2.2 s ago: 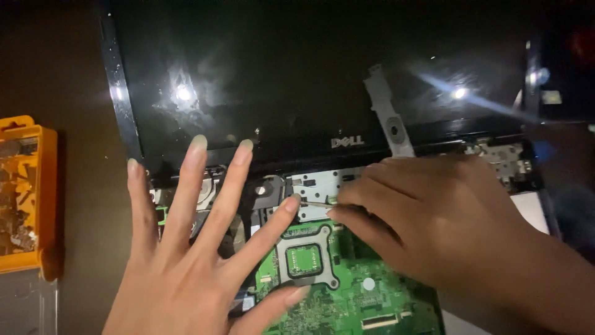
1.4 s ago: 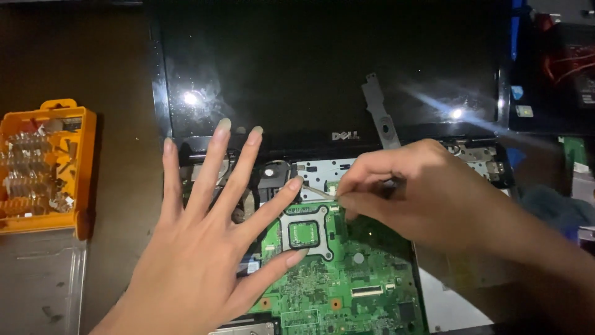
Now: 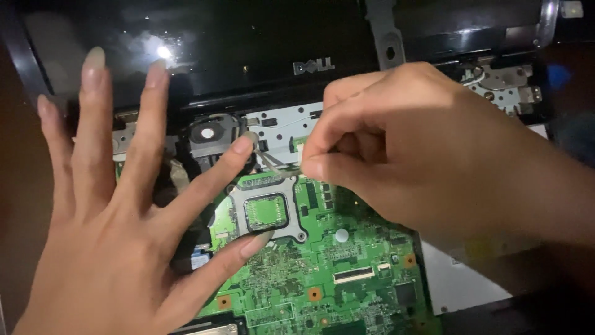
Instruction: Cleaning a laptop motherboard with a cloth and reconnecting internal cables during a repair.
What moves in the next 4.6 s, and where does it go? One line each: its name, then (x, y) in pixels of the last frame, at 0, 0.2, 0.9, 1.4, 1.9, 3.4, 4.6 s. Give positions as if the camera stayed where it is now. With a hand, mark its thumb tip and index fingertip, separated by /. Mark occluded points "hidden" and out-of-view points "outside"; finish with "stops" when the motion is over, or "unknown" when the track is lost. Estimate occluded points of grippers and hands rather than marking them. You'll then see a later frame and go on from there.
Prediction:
thin gray speaker cable with white plug: (277, 164) (275, 163) (272, 167) (271, 155) (276, 165) (183, 158) (247, 153)
left hand: (265, 247)/(255, 135) (264, 247)/(254, 137) (264, 246)/(242, 131) (269, 296)/(168, 97) (270, 273)/(190, 113) (260, 305)/(169, 113) (260, 310)/(168, 126)
right hand: (311, 162)/(312, 191) (306, 158)/(306, 183) (311, 185)/(300, 178) (300, 191)/(301, 198) (319, 196)/(317, 204) (161, 137)/(191, 185) (307, 160)/(291, 166)

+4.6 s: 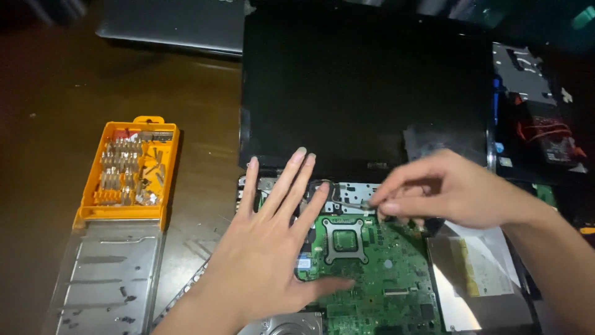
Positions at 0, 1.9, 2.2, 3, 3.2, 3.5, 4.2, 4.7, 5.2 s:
thin gray speaker cable with white plug: (353, 204) (341, 222) stops
left hand: (358, 289)/(330, 184) (345, 233)/(329, 176) (344, 229)/(329, 176) (354, 249)/(330, 178) (357, 256)/(329, 179) (361, 266)/(333, 178) (364, 272)/(336, 175) (362, 271)/(337, 175) (358, 271)/(337, 176)

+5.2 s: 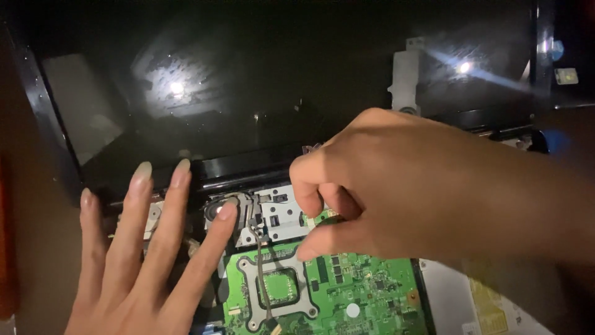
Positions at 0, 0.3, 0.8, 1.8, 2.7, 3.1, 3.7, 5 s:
left hand: outside/(231, 201) outside/(231, 199) (277, 328)/(230, 199) outside/(195, 226) outside/(210, 235) outside/(203, 215) outside/(199, 220) outside/(206, 213)
right hand: (306, 248)/(333, 232) (305, 246)/(329, 228) (309, 236)/(338, 232) (292, 300)/(268, 289) (212, 299)/(208, 309) (231, 306)/(228, 310) (196, 286)/(228, 309) (228, 328)/(225, 324)

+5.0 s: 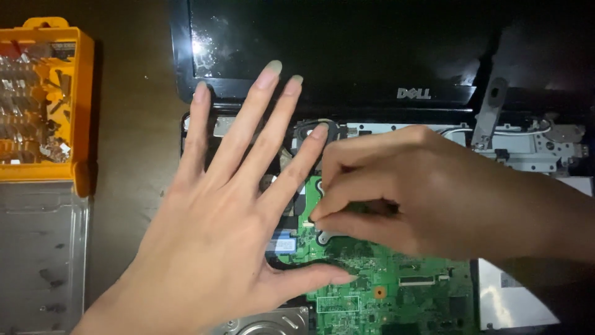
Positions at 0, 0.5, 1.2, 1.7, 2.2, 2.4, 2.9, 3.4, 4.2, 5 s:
right hand: (319, 231)/(313, 229) (315, 214)/(336, 219) (326, 191)/(347, 212) (329, 191)/(344, 207) (321, 206)/(341, 215) (325, 214)/(351, 228) (330, 207)/(328, 220) (318, 225)/(314, 214) (317, 207)/(328, 225) (320, 209)/(338, 226)

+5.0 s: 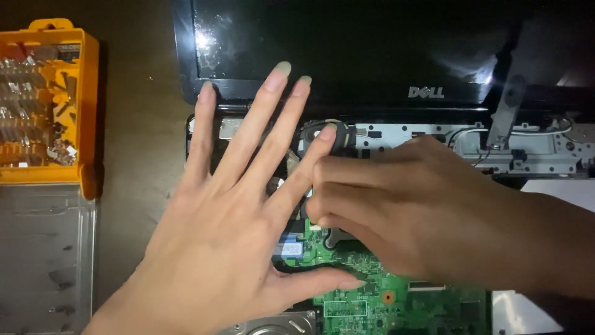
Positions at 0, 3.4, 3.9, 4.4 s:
right hand: (326, 211)/(345, 228) (324, 209)/(338, 218) (330, 208)/(351, 227) (331, 215)/(348, 228)

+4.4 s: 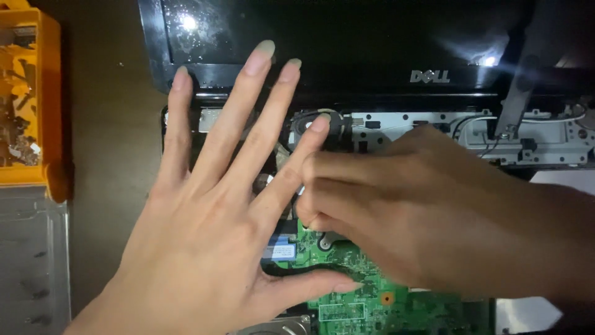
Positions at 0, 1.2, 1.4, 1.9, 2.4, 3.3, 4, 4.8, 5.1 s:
left hand: (367, 295)/(335, 113) (367, 293)/(326, 111) (366, 293)/(326, 115) (364, 291)/(330, 117) (355, 292)/(321, 129) (374, 285)/(338, 110) (374, 289)/(334, 105) (362, 289)/(322, 112) (360, 289)/(321, 111)
right hand: (325, 212)/(342, 227) (323, 201)/(329, 223) (310, 215)/(316, 213) (315, 207)/(331, 215) (335, 234)/(331, 214) (323, 216)/(336, 232) (333, 224)/(325, 224) (319, 217)/(320, 223) (326, 217)/(328, 214)

